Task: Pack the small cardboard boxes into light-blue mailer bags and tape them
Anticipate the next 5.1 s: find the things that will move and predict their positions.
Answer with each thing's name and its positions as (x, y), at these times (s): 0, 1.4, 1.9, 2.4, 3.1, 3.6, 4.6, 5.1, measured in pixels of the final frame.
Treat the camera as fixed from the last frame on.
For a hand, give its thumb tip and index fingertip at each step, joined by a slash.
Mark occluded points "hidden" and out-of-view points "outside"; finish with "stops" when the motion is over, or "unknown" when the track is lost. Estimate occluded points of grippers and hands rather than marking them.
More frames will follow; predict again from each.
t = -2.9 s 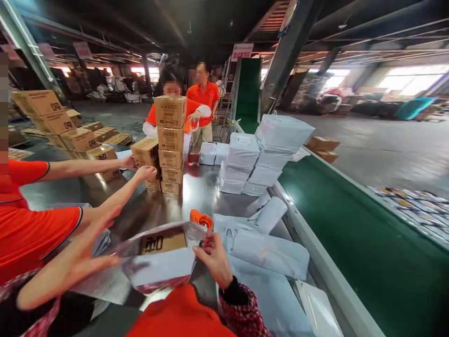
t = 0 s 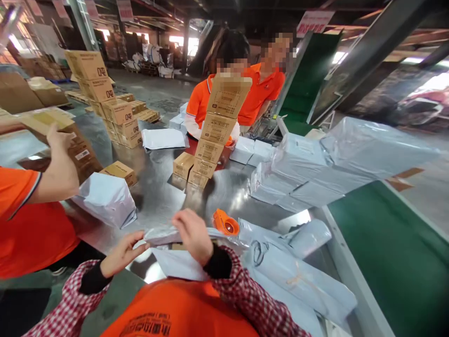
light-blue mailer bag with a small cardboard box inside: (175, 253) (202, 250) (194, 251) (199, 255) (196, 255) (183, 258) (202, 254) (194, 252)
left hand: (152, 243)/(156, 244) (195, 269)/(204, 260) (197, 265)/(202, 257) (192, 262)/(200, 249) (166, 261)/(170, 259) (128, 287)/(138, 272) (179, 258)/(181, 233) unknown
right hand: (174, 219)/(172, 227) (215, 203)/(209, 201) (193, 248)/(181, 240) unknown

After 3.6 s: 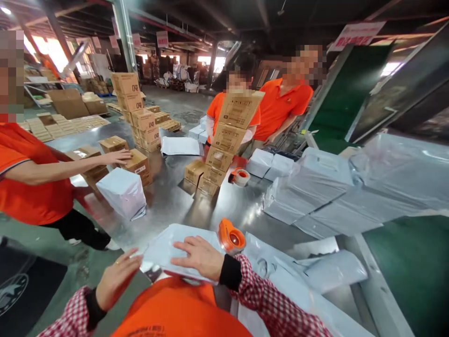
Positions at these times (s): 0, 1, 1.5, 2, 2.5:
light-blue mailer bag with a small cardboard box inside: (179, 251) (196, 249) (191, 250) stops
left hand: (128, 267)/(138, 256) (174, 249)/(179, 226) unknown
right hand: (185, 264)/(171, 263) (213, 243)/(209, 229) unknown

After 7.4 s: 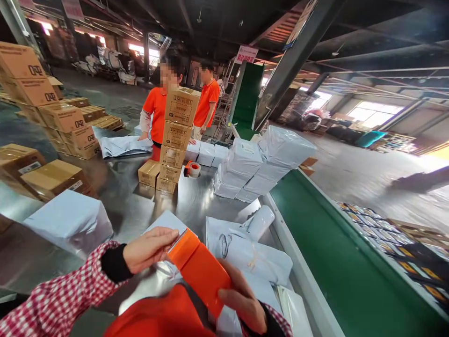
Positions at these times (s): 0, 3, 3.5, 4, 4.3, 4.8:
light-blue mailer bag with a small cardboard box inside: (165, 234) (149, 239) (161, 224) stops
orange tape dispenser: (202, 271) (194, 245) (188, 245) (181, 272) (161, 290) (200, 291)
left hand: (183, 236)/(183, 249) (172, 247)/(175, 230) (176, 229)/(174, 214) (152, 252)/(160, 234) (157, 252)/(163, 233) (160, 259)/(176, 249)
right hand: (219, 292)/(203, 271) (200, 232)/(195, 236) (193, 235)/(183, 238) (186, 258)/(177, 259) (158, 279)/(153, 277) (203, 280)/(199, 273)

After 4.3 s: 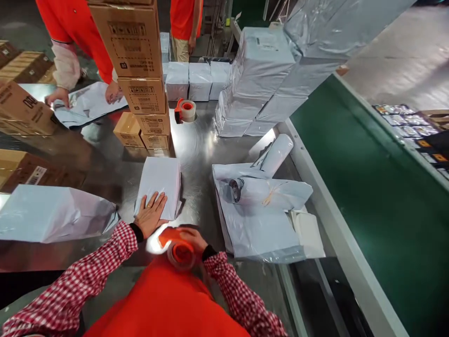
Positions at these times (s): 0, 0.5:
orange tape dispenser: (178, 248) (217, 244)
left hand: (166, 217)/(167, 197) (171, 221)/(184, 209)
right hand: (172, 242)/(167, 239) (217, 236)/(213, 226)

